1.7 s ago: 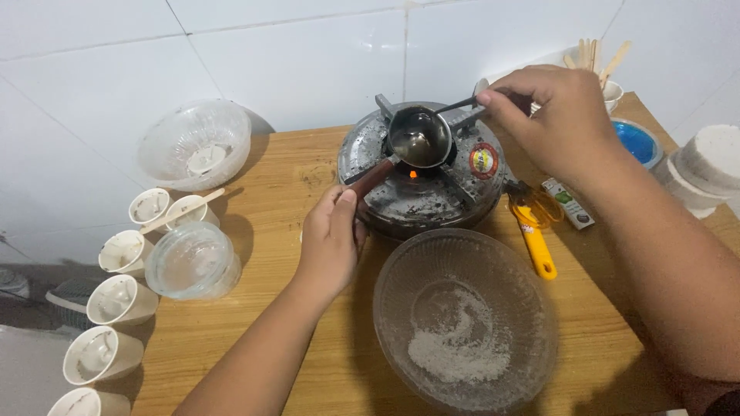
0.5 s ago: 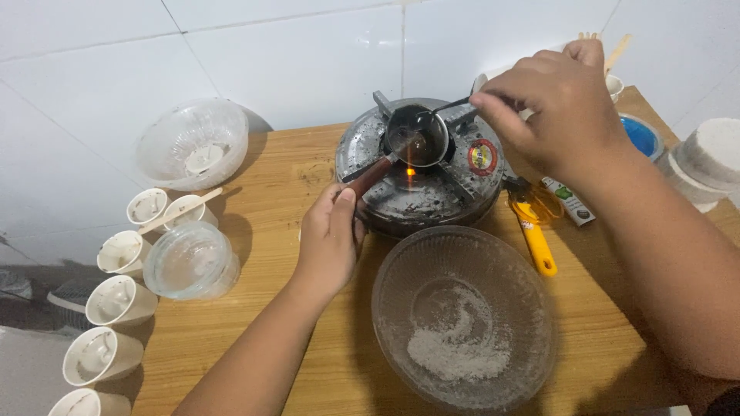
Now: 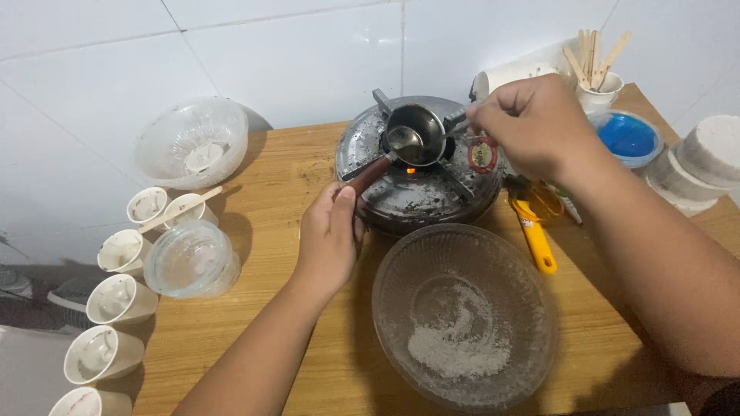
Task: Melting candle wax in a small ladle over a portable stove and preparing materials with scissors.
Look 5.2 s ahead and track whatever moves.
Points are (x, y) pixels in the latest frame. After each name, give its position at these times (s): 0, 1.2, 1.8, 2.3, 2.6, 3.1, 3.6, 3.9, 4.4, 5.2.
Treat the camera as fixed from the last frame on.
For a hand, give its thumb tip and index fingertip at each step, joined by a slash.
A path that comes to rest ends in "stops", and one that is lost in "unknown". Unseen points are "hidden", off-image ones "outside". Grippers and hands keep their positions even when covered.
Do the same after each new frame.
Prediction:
metal spoon: (444, 131) (433, 120) (445, 121) (429, 117) (435, 128) (433, 131) (436, 108) (451, 114) (434, 122) (444, 128)
right hand: (473, 109)/(477, 141) (471, 96)/(463, 123) (470, 106)/(484, 127) (454, 109)/(458, 113) (447, 113)/(483, 135) (458, 117)/(482, 153) (458, 98)/(463, 107) (474, 92)/(488, 108) (477, 100)/(468, 124) (485, 106)/(489, 136)

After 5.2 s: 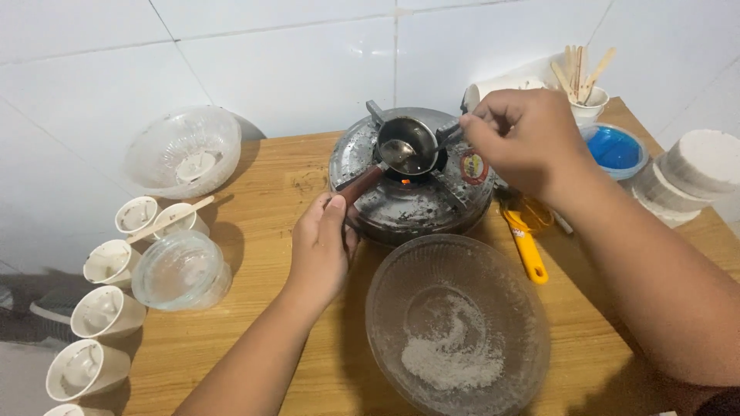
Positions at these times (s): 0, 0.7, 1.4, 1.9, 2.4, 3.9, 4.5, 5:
metal spoon: (437, 141) (430, 125) (429, 138) (435, 130) (432, 142) (440, 144) (437, 115) (432, 139)
right hand: (477, 121)/(481, 149) (457, 111)/(465, 119) (460, 122)/(460, 149) (462, 114)/(470, 127) (471, 116)/(467, 147) (471, 119)/(497, 148) (473, 106)/(477, 128) (474, 108)/(468, 137)

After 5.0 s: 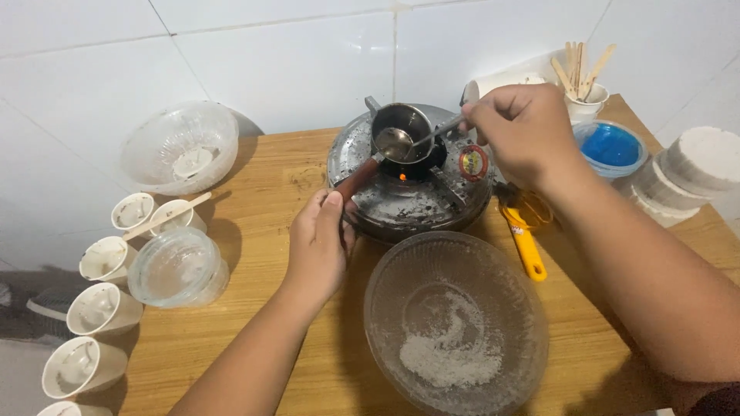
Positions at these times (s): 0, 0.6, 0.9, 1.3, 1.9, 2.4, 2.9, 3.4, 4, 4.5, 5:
metal spoon: (430, 135) (435, 139) (438, 134) (438, 117) (434, 137) (450, 125) (444, 129) stops
right hand: (473, 103)/(467, 133) (479, 104)/(477, 135) (483, 100)/(475, 124) (471, 104)/(476, 124) (461, 110)/(476, 151) (479, 102)/(503, 139) (517, 127)/(518, 153) (507, 195)/(516, 191) (500, 187)/(494, 175) (499, 188)/(498, 171) (503, 167)/(507, 161)

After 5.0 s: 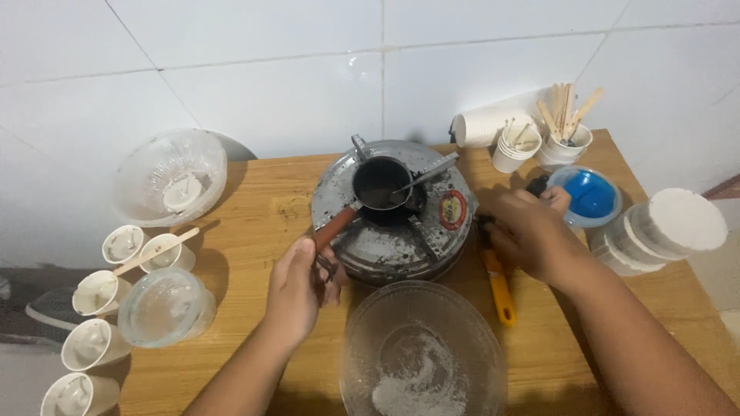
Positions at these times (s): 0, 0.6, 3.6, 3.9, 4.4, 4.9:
metal spoon: (422, 178) (422, 178) (422, 178) (422, 178) (425, 193) (407, 187)
left hand: (307, 240)/(334, 254) (307, 240)/(323, 246) (217, 181)/(252, 120) (328, 239)/(315, 194) (327, 234)/(322, 206) (328, 232)/(324, 219)
right hand: (475, 225)/(480, 218) (487, 231)/(494, 230) (661, 153)/(637, 103) (423, 188)/(433, 157) (435, 198)/(445, 198) (425, 199)/(425, 188)

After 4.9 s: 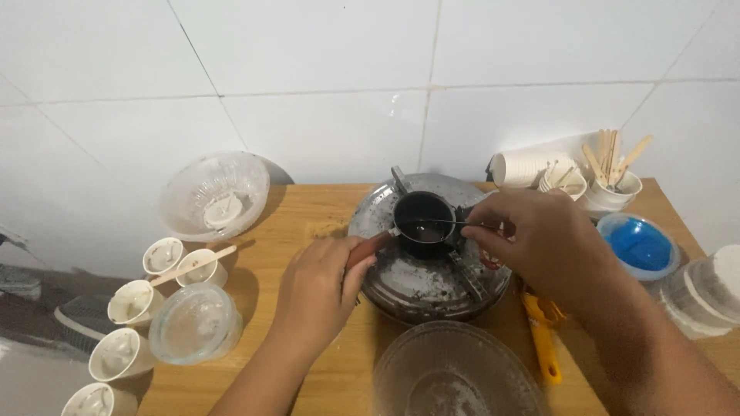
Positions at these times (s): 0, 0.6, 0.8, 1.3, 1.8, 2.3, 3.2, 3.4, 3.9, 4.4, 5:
small metal ladle with wooden handle: (415, 221) (415, 214) (416, 213) (416, 207) (408, 200) (324, 188) (313, 191) (313, 197) (319, 213) (360, 225) (360, 225)
metal spoon: (451, 222) (355, 188) stops
left hand: (367, 261)/(364, 248) (367, 256)/(364, 244) (367, 256)/(363, 243) (366, 254)/(360, 237) (352, 250)/(348, 231) (287, 237)/(278, 237) (286, 238)/(284, 242) (290, 241)/(287, 246) (294, 270)/(293, 274) (367, 247)/(323, 231) (408, 292)/(370, 260)
right hand: (470, 235)/(470, 224) (530, 274)/(555, 272) (527, 265)/(558, 267) (520, 278)/(525, 288) (534, 294)/(556, 280) (528, 299)/(574, 300) (520, 294)/(559, 291) (521, 294)/(539, 289) (517, 294)/(538, 298) (644, 261)/(659, 226) (626, 278)/(633, 239)

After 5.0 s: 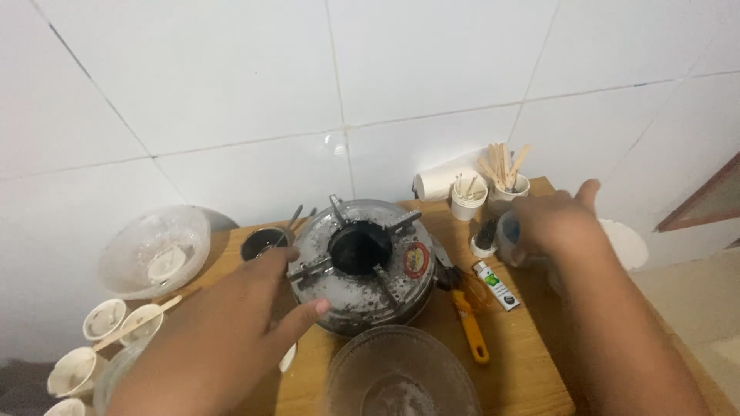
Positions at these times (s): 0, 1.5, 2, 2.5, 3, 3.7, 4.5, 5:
clear plastic tub with blue contents: (515, 235) (280, 319) (312, 315) (333, 296) (325, 284) (317, 246) (315, 237) (314, 233)
orange-handled scissors: (460, 284) (460, 284) (446, 273) (449, 277) (456, 275) (521, 275) (432, 284) (438, 278)
left hand: (324, 302)/(294, 282) (300, 375)/(286, 278) (330, 370)/(328, 282) (343, 355)/(325, 261) (346, 344)/(312, 220) (328, 299)/(297, 175) (317, 276)/(305, 176) (317, 270)/(302, 173)
right hand: (519, 262)/(521, 230) (473, 300)/(476, 288) (444, 282)/(471, 297) (471, 291)/(476, 298) (461, 294)/(483, 289) (552, 311)/(577, 299) (446, 304)/(420, 314) (472, 300)/(423, 310)

